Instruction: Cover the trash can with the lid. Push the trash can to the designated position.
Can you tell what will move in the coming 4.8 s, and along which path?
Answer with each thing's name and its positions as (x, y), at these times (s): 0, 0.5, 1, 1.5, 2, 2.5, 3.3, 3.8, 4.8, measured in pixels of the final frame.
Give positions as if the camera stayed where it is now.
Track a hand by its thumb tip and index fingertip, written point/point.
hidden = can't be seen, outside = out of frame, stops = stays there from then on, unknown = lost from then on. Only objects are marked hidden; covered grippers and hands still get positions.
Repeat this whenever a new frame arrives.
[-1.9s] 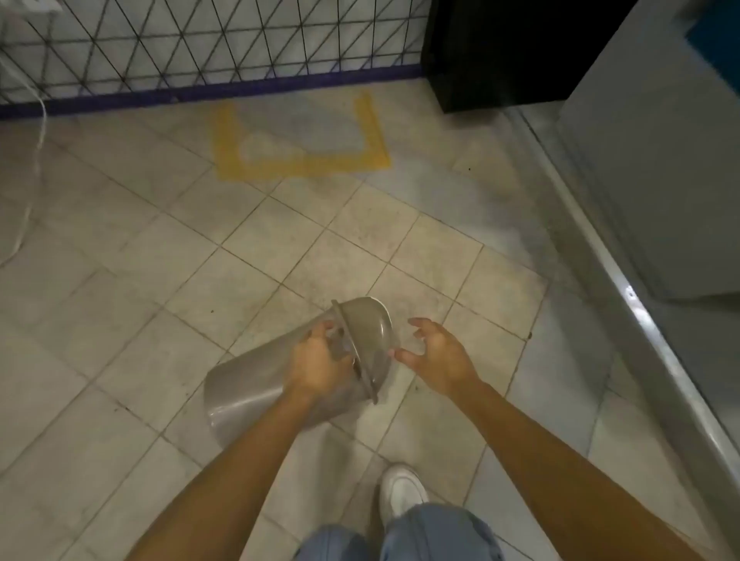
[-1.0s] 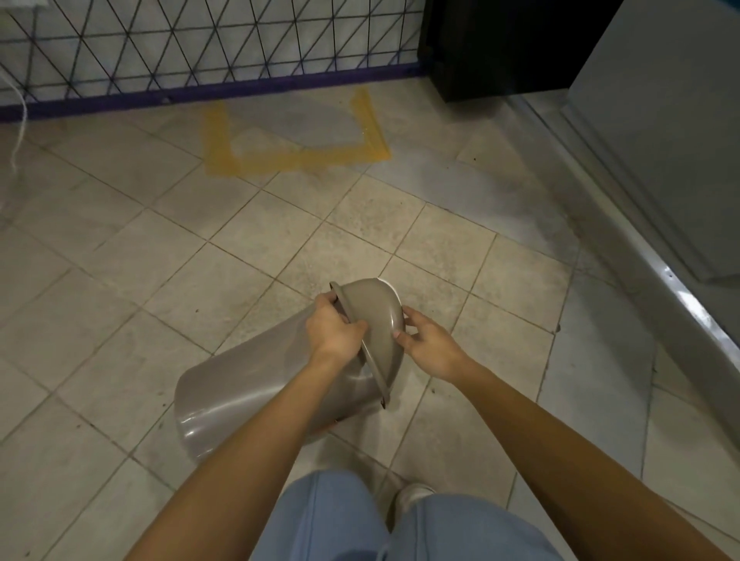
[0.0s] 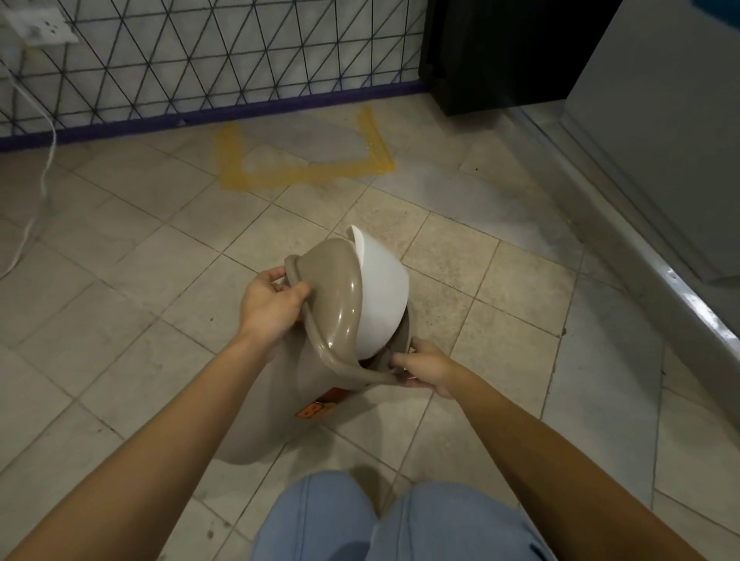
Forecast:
beige trash can with white swing lid: (324, 345) (325, 312) (333, 306) (328, 308) (325, 310) (320, 301) (305, 269) (315, 229) (313, 163)
left hand: (308, 282)/(286, 264) (270, 273)/(256, 259) (255, 304)/(257, 286) (248, 310)/(243, 289) (272, 333)/(246, 292) (306, 368)/(240, 281) (291, 323)/(233, 250) (304, 277)/(249, 213) (307, 202)/(258, 154)
right hand: (389, 361)/(390, 349) (389, 321)/(404, 296) (387, 328)/(402, 278) (377, 342)/(398, 283) (364, 367)/(390, 260) (357, 353)/(384, 246) (338, 312)/(361, 214) (345, 268)/(367, 179) (340, 201)/(358, 120)

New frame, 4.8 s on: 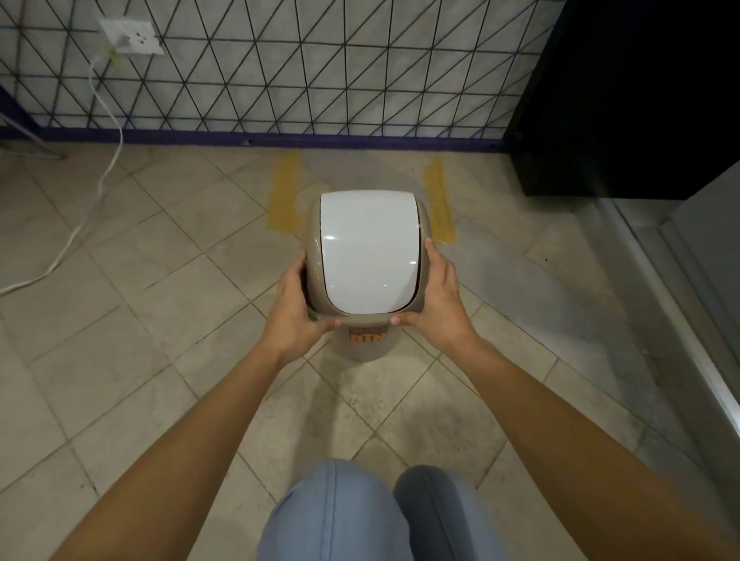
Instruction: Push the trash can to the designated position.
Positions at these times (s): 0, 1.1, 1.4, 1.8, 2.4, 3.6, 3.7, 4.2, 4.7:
beige trash can with white swing lid: (367, 274) (364, 207) (365, 193) (365, 179) (364, 156) (361, 108) (362, 103) (362, 87) (362, 80)
left hand: (349, 320)/(307, 250) (334, 239)/(301, 210) (334, 226)/(305, 198) (336, 210)/(307, 184) (335, 179)/(310, 156) (340, 134)/(319, 92) (340, 130)/(320, 89) (341, 112)/(322, 75) (344, 101)/(325, 67)
right hand: (388, 322)/(430, 236) (383, 241)/(416, 198) (383, 223)/(421, 188) (385, 208)/(413, 180) (383, 184)/(411, 159) (384, 131)/(405, 93) (384, 126)/(405, 88) (382, 113)/(402, 71) (384, 102)/(403, 63)

